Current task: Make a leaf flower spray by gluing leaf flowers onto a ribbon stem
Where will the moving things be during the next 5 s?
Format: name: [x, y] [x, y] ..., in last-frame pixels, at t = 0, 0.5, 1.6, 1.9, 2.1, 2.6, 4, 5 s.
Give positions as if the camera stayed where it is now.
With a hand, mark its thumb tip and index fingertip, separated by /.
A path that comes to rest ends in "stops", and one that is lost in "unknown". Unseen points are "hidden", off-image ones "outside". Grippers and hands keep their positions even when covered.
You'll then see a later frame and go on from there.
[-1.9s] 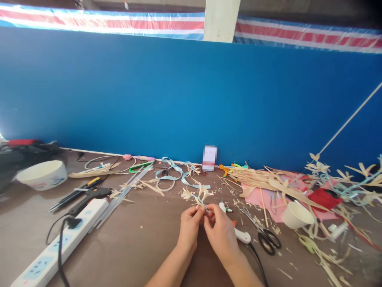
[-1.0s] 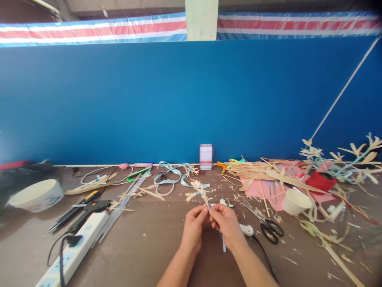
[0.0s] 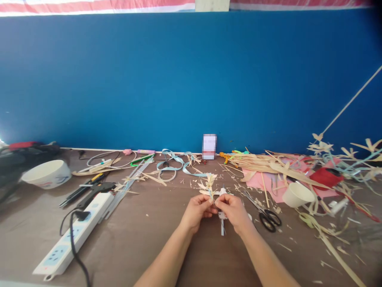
right hand: [215, 201]/[217, 205] [216, 200]/[217, 205] [214, 205]/[215, 210] [215, 206]/[216, 212] [215, 205]/[217, 210] [214, 209]/[216, 214] [217, 210]/[216, 215] [215, 204]/[216, 211]

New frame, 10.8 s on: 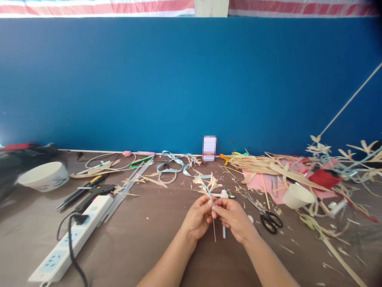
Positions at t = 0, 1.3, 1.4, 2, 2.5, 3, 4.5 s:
leaf flower spray with blue ribbon stem: [210, 195] [214, 195] [213, 195] [215, 194] stops
left hand: [214, 200]/[215, 199] [220, 204]/[220, 201] [220, 204]/[220, 201] [220, 205]/[221, 202] [222, 206]/[223, 200] [223, 206]/[223, 201] [223, 205]/[222, 207]
right hand: [212, 206]/[214, 209] [218, 204]/[218, 207] [218, 204]/[219, 208] [224, 204]/[223, 208] [225, 203]/[224, 207] [225, 202]/[224, 205] [225, 204]/[221, 204]

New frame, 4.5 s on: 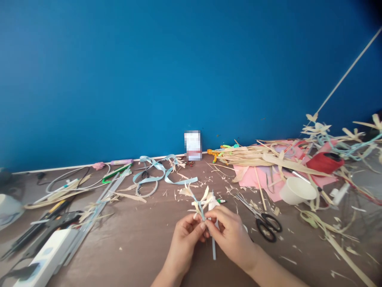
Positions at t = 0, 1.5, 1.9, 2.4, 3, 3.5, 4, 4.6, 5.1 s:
leaf flower spray with blue ribbon stem: [201, 210] [203, 211] [204, 210] [204, 217] [201, 220] [203, 218] [205, 216] [202, 217] [203, 213]
left hand: [207, 223]/[207, 224] [210, 230]/[208, 232] [210, 230]/[210, 238] [212, 240]/[208, 245] [208, 247]/[208, 251] [208, 244]/[209, 243] [207, 239]/[207, 239] [205, 240]/[205, 238] [210, 228]/[205, 229]
right hand: [210, 221]/[205, 221] [207, 221]/[208, 228] [205, 223]/[208, 227] [204, 229]/[209, 231] [204, 233]/[206, 234] [204, 231]/[205, 231] [205, 230]/[207, 232] [203, 231]/[207, 232] [207, 225]/[210, 232]

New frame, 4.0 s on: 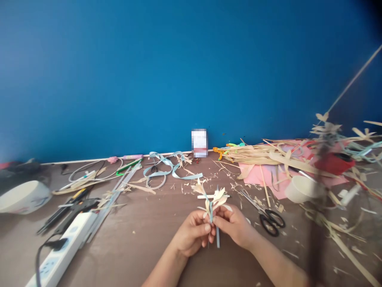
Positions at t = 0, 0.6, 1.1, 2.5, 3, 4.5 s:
leaf flower spray with blue ribbon stem: [211, 207] [208, 208] [209, 205] [202, 200] [209, 203] [209, 201]
left hand: [212, 227]/[212, 228] [210, 228]/[210, 227] [214, 218]/[210, 219] [209, 211]/[204, 211] [214, 216]/[213, 218] [212, 214]/[211, 218]
right hand: [211, 218]/[212, 221] [209, 219]/[212, 221] [212, 215]/[215, 222] [228, 191]/[227, 190] [209, 212]/[211, 213] [207, 208]/[210, 207]

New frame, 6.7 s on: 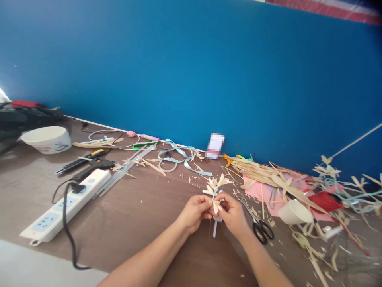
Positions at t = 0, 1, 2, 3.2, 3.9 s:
leaf flower spray with blue ribbon stem: [215, 196] [212, 192] [210, 188] [205, 187] [205, 185]
left hand: [216, 200]/[215, 206] [213, 196]/[213, 199] [212, 196]/[212, 198] [205, 191]/[209, 193] [209, 194]/[207, 197]
right hand: [215, 206]/[216, 204] [213, 200]/[213, 195] [212, 198]/[210, 194] [207, 206]/[205, 211] [204, 211]/[205, 212]

